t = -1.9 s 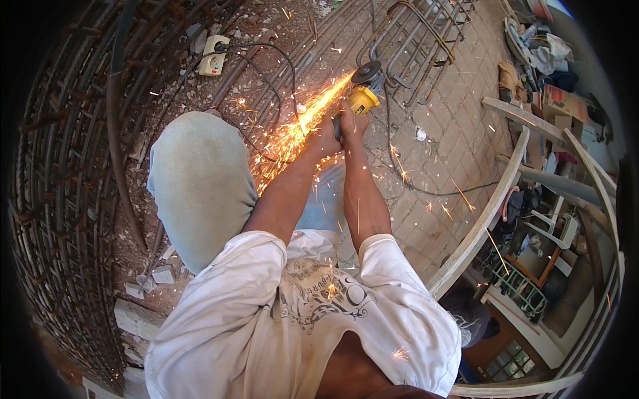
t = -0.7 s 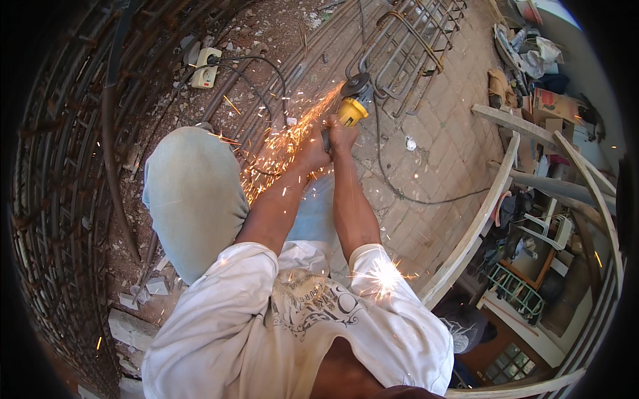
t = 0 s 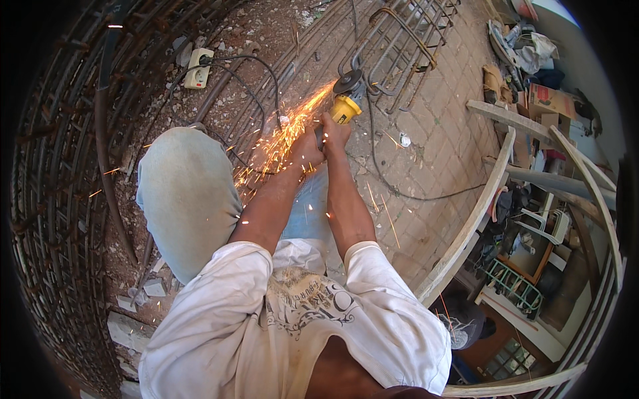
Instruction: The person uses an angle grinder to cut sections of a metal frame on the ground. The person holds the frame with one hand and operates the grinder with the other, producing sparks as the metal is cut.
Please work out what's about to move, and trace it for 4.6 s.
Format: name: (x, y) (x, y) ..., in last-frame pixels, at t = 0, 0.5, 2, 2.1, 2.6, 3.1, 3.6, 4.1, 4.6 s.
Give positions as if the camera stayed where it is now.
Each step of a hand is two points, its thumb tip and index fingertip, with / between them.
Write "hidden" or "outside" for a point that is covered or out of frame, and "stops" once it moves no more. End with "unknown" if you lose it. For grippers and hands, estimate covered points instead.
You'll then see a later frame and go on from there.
yellow angle grinder: (344, 109) (345, 108) (376, 129) (378, 128) (380, 124) (384, 122) (386, 121) (427, 111) (395, 118)
left hand: (328, 153)/(313, 131) (325, 153)/(308, 134) (359, 177)/(340, 158) (362, 176)/(342, 157) (366, 173)/(346, 155) (368, 171)/(349, 153) (371, 170)/(352, 151) (409, 162)/(391, 141) (385, 168)/(363, 151)
right hand: (325, 114)/(331, 116) (323, 115)/(333, 118) (355, 137)/(364, 141) (355, 136)/(367, 141) (357, 132)/(370, 136) (360, 130)/(370, 135) (362, 129)/(369, 133) (403, 120)/(413, 123) (374, 130)/(379, 133)

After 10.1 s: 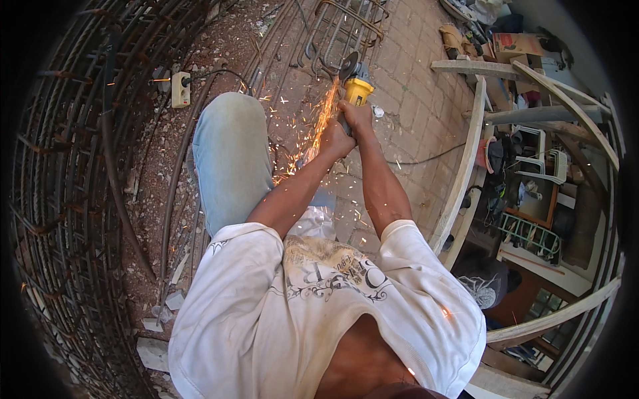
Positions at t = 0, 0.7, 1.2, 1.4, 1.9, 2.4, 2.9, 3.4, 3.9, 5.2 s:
left hand: (357, 140)/(334, 127) (358, 141)/(334, 128) (357, 141)/(332, 128) (359, 139)/(335, 127) (358, 140)/(337, 130) (359, 140)/(344, 136) (360, 135)/(345, 129) (362, 138)/(339, 129) (360, 140)/(337, 129) (352, 149)/(331, 139)
right hand: (341, 103)/(346, 108) (339, 105)/(345, 107) (340, 105)/(347, 107) (340, 104)/(346, 106) (339, 104)/(347, 106) (341, 101)/(347, 105) (342, 102)/(347, 106) (341, 103)/(347, 106) (342, 105)/(347, 108) (335, 116)/(346, 116)

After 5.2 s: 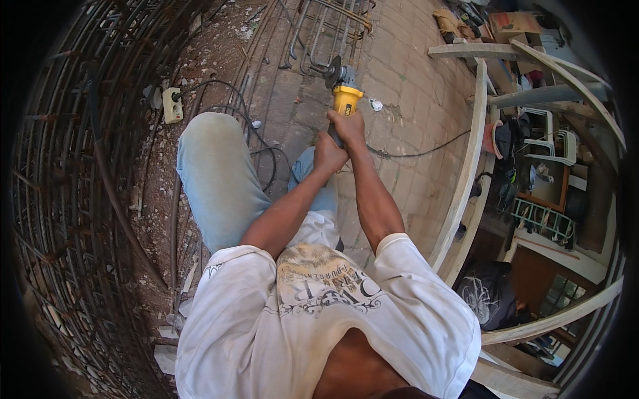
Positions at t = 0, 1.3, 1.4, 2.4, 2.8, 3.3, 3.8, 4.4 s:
yellow angle grinder: (345, 100) (351, 95) (350, 95) (351, 88) (350, 88) (350, 89) (374, 102) (329, 99)
left hand: (350, 147)/(327, 139) (358, 142)/(331, 129) (357, 144)/(331, 133) (359, 134)/(342, 131) (358, 138)/(335, 127) (361, 136)/(337, 129) (364, 152)/(343, 138) (331, 147)/(307, 139)
right hand: (329, 114)/(341, 113) (335, 108)/(340, 110) (335, 109)/(340, 112) (335, 102)/(341, 103) (334, 104)/(341, 104) (334, 103)/(340, 105) (352, 115)/(360, 112) (313, 115)/(322, 117)

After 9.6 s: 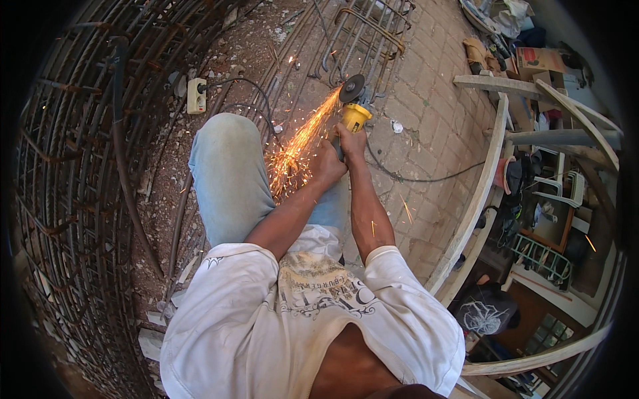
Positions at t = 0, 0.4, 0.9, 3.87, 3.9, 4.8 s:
left hand: (348, 161)/(325, 146) (346, 161)/(323, 142) (344, 161)/(325, 144) (340, 189)/(325, 144) (345, 186)/(327, 144) (349, 159)/(330, 140)

